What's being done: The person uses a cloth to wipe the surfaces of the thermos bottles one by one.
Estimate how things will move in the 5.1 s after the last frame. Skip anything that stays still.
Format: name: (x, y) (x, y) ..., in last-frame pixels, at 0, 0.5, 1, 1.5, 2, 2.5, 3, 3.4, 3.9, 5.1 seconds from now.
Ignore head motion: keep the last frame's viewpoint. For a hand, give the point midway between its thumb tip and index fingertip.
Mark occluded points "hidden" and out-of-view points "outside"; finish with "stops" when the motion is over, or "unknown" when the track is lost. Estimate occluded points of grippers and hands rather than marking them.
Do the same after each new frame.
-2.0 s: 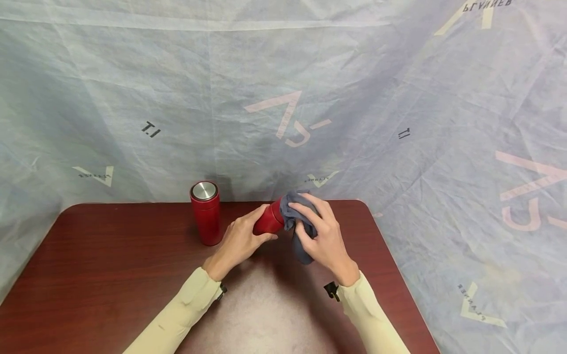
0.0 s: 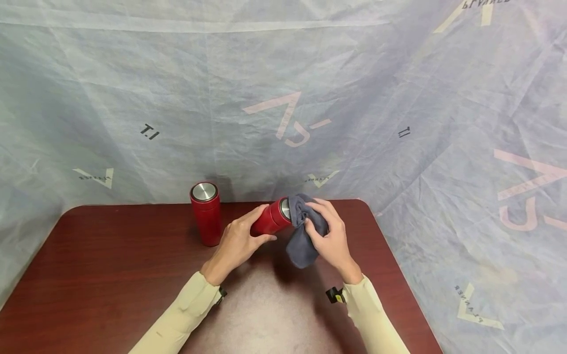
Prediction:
gray-blue cloth: (305, 229) (300, 229) (295, 223) (300, 228) (308, 245) (292, 259) (294, 262) (290, 263) stops
left hand: (275, 223) (275, 223) (273, 224) (275, 224) (274, 214) (277, 202) (273, 201) stops
right hand: (306, 213) (302, 219) (292, 222) (302, 217) (316, 229) (306, 243) (309, 249) (307, 256) (295, 264) (301, 251)

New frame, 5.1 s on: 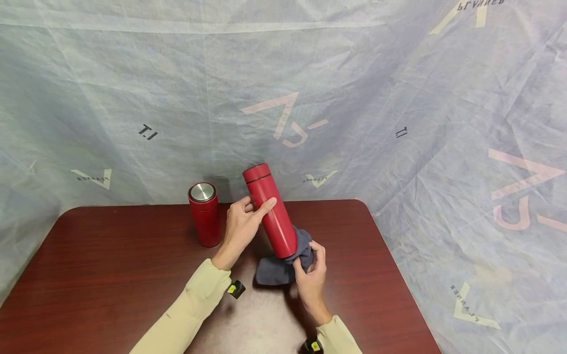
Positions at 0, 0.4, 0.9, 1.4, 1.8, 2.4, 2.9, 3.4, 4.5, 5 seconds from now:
gray-blue cloth: (286, 265) (279, 268) (270, 271) (272, 273) (277, 271) (296, 262) (311, 254) (322, 235) (321, 228) (318, 231)
left hand: (270, 200) (271, 199) (271, 198) (269, 199) (266, 199) (268, 201) (270, 203) (278, 207) (280, 211) (278, 213)
right hand: (300, 251) (292, 252) (284, 257) (286, 259) (292, 258) (312, 253) (324, 241) (331, 225) (327, 220) (323, 223)

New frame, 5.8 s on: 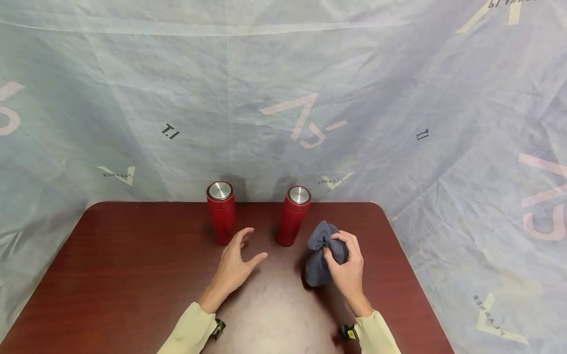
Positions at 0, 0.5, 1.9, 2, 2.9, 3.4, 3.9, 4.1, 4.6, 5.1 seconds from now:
red thermos bottle: (222, 213) (222, 213) (222, 213) (222, 213) (222, 213) (220, 215) (216, 220) (214, 224) stops
gray-blue cloth: (324, 252) (302, 266) (255, 246) (254, 245) (250, 243) (249, 243) (251, 243) (251, 241) (244, 235) (239, 236)
left hand: (260, 242) (236, 249) (210, 208) (211, 204) (221, 194) (217, 195) (209, 203) (207, 208) (207, 214) (210, 215)
right hand: (328, 243) (305, 256) (255, 235) (254, 234) (251, 232) (251, 233) (253, 232) (253, 231) (245, 224) (236, 222)

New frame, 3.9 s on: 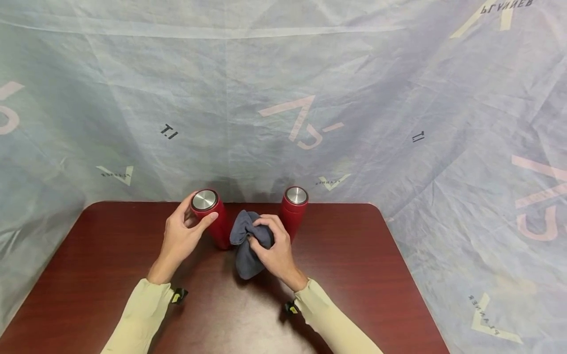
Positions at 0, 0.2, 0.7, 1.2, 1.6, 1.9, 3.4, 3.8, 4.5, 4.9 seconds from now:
red thermos bottle: (214, 220) (212, 224) (210, 227) (212, 228) (212, 228) (210, 228) (203, 230) (201, 228) (208, 234) (212, 240)
gray-blue cloth: (249, 243) (248, 241) (242, 235) (237, 236) (239, 239) (239, 243) (242, 252) (243, 252) (238, 252) (235, 248)
left hand: (207, 203) (205, 207) (205, 214) (208, 215) (207, 214) (204, 215) (187, 215) (184, 214) (201, 215) (209, 216)
right hand: (250, 232) (250, 230) (242, 224) (234, 222) (236, 225) (236, 228) (239, 237) (240, 237) (236, 235) (235, 232)

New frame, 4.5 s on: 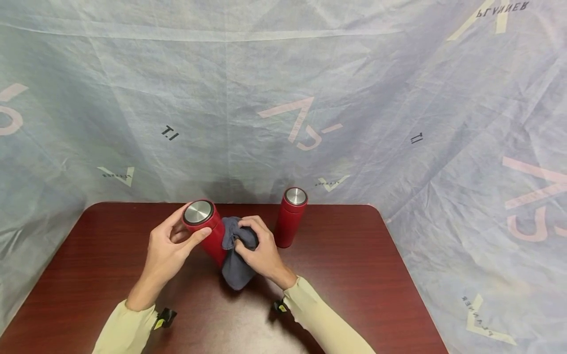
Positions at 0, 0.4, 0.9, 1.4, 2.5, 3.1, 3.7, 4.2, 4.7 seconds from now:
red thermos bottle: (208, 234) (212, 240) (215, 247) (216, 248) (214, 244) (212, 240) (210, 237) stops
gray-blue cloth: (238, 252) (235, 248) (232, 246) (230, 245) (226, 249) (224, 257) (222, 266) (220, 272) (220, 274)
left hand: (201, 215) (209, 216) (212, 214) (211, 211) (209, 204) (205, 200) (203, 197) stops
right hand: (236, 235) (235, 232) (234, 233) (231, 240) (220, 258) (215, 272) (215, 284) (213, 292) (213, 296)

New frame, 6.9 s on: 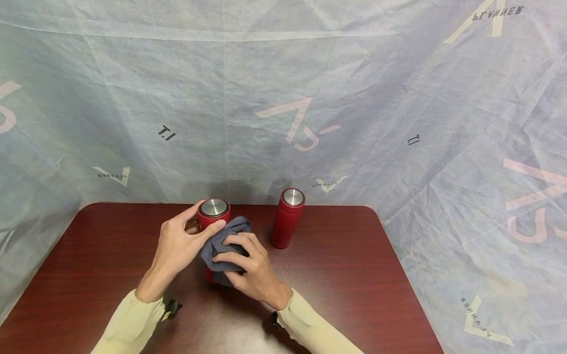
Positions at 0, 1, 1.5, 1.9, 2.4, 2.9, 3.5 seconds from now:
red thermos bottle: (214, 242) (212, 243) (213, 245) (217, 249) (220, 252) (224, 253) (227, 256)
gray-blue cloth: (226, 248) (235, 251) (238, 247) (241, 242) (242, 240) (244, 241) (249, 247)
left hand: (214, 211) (213, 222) (214, 232) (218, 239) (220, 245) (224, 246) (228, 250)
right hand: (219, 261) (237, 238) (237, 222) (232, 216) (226, 218) (225, 222) (221, 232)

